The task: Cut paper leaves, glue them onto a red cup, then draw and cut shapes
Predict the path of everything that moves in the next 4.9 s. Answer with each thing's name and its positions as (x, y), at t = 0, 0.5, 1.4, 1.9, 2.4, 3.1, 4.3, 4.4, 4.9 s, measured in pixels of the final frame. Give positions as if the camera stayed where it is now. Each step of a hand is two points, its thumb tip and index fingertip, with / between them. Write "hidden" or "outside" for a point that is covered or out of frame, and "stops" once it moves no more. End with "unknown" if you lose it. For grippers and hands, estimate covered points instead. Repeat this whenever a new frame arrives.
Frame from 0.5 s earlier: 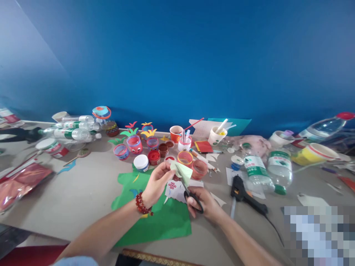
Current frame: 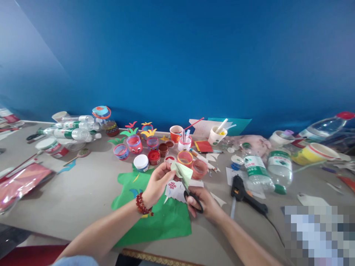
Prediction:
left hand: (177, 171)/(174, 172) (178, 172)/(175, 173) (179, 172)/(177, 174) (179, 173)/(176, 174) (180, 174)/(177, 174) (179, 173)/(176, 173) (180, 175)/(177, 180) (182, 177)/(177, 180) (182, 180)/(181, 179)

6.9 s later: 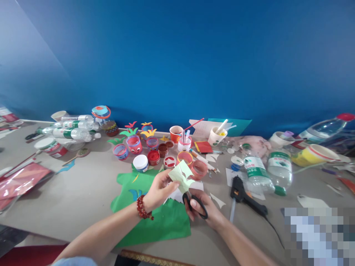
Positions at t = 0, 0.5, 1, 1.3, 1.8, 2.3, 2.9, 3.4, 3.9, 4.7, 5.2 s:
left hand: (182, 183)/(183, 179) (182, 184)/(182, 179) (182, 182)/(183, 179) (182, 182)/(183, 179) (181, 182)/(184, 178) (181, 182)/(183, 178) (179, 181)/(182, 177) (179, 180)/(183, 178) (180, 180)/(183, 176) (176, 174)/(177, 177) (178, 177)/(181, 178)
right hand: (191, 201)/(188, 208) (191, 201)/(189, 209) (190, 199)/(190, 207) (191, 200)/(191, 208) (190, 201)/(192, 207) (189, 201)/(193, 205) (189, 201)/(195, 203) (189, 200)/(194, 204) (190, 200)/(193, 205) (188, 201)/(194, 205) (188, 203)/(190, 208)

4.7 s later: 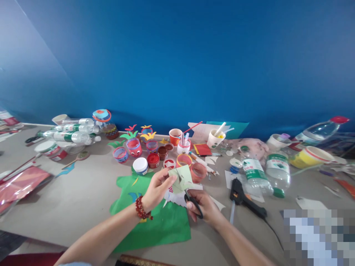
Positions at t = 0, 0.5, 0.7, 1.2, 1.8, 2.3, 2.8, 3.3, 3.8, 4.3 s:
pale green paper leaf cutout: (182, 178) (182, 184) (182, 184) (182, 184) (182, 185) (181, 185) (179, 185) (177, 186) stops
left hand: (175, 176)/(176, 179) (177, 179)/(181, 181) (177, 180)/(179, 183) (178, 180)/(180, 184) (179, 180)/(180, 182) (178, 179)/(181, 181) (177, 180)/(177, 184) (176, 178)/(177, 184) (177, 179)/(176, 187) (177, 179)/(176, 187)

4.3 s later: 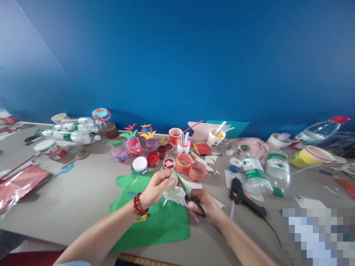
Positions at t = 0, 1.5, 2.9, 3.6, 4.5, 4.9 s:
black-handled scissors: (190, 197) (190, 195) (201, 185) (189, 194) stops
pale green paper leaf cutout: (175, 185) (173, 182) (186, 177) (169, 168) stops
left hand: (177, 179)/(176, 187) (176, 180)/(178, 188) (185, 192)/(187, 187) (175, 174)/(174, 178) stops
right hand: (189, 204)/(195, 208) (188, 204)/(196, 206) (192, 187)/(195, 193) (188, 202)/(188, 208) (187, 202)/(192, 207) (186, 202)/(193, 208)

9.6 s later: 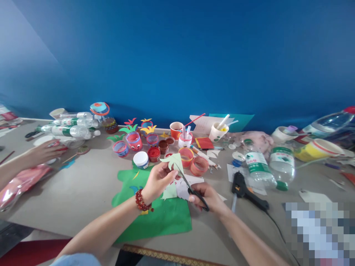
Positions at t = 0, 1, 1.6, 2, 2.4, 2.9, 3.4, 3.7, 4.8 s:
left hand: (180, 170)/(175, 173) (180, 172)/(177, 175) (181, 172)/(178, 175) (182, 172)/(180, 176) (182, 172)/(181, 177) (183, 173)/(181, 177) (183, 173)/(181, 177) (184, 173)/(182, 178) (178, 171)/(175, 165)

